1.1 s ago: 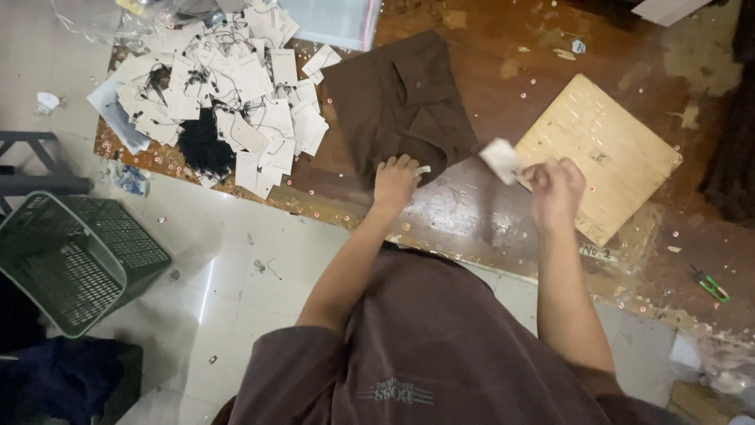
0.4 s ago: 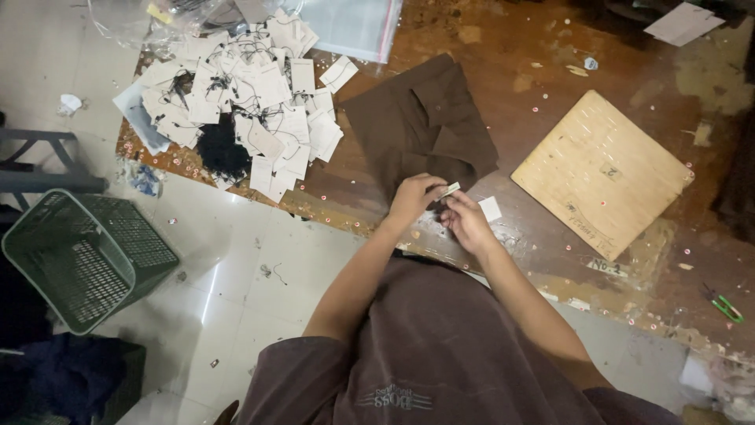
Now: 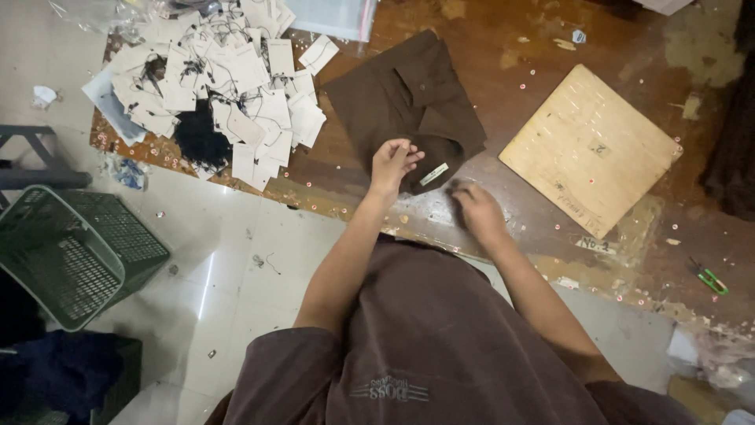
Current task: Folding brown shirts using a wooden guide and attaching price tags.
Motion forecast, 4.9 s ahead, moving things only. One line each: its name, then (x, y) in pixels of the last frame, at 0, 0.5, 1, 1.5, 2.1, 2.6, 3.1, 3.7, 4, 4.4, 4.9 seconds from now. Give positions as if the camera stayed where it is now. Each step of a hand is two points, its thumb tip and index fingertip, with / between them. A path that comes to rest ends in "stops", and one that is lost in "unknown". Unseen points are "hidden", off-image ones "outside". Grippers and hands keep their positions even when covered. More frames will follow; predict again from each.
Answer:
folded brown shirt: (406, 109) (406, 116) (406, 112) (406, 113) (406, 113) (407, 113) (409, 110) (424, 97) (415, 89) outside outside
white price tag with string: (464, 193) (448, 195) hidden hidden hidden (439, 196) (440, 192) (423, 123) (424, 118) outside outside
left hand: (408, 147)/(409, 145) (431, 169)/(438, 154) (435, 171)/(439, 154) (433, 170)/(438, 155) (437, 163)/(442, 152) (439, 163)/(446, 152) (419, 156)/(412, 148) (385, 116)/(358, 120) (416, 109)/(391, 89) outside (353, 174)/(349, 162)
right hand: (459, 198)/(454, 195) (456, 174)/(455, 173) (444, 169)/(444, 169) (441, 168)/(440, 169) (447, 165)/(446, 166) (444, 163)/(443, 165) (450, 181)/(459, 179) (468, 88)/(499, 73) (441, 85)/(446, 89) outside (394, 133)/(393, 120)

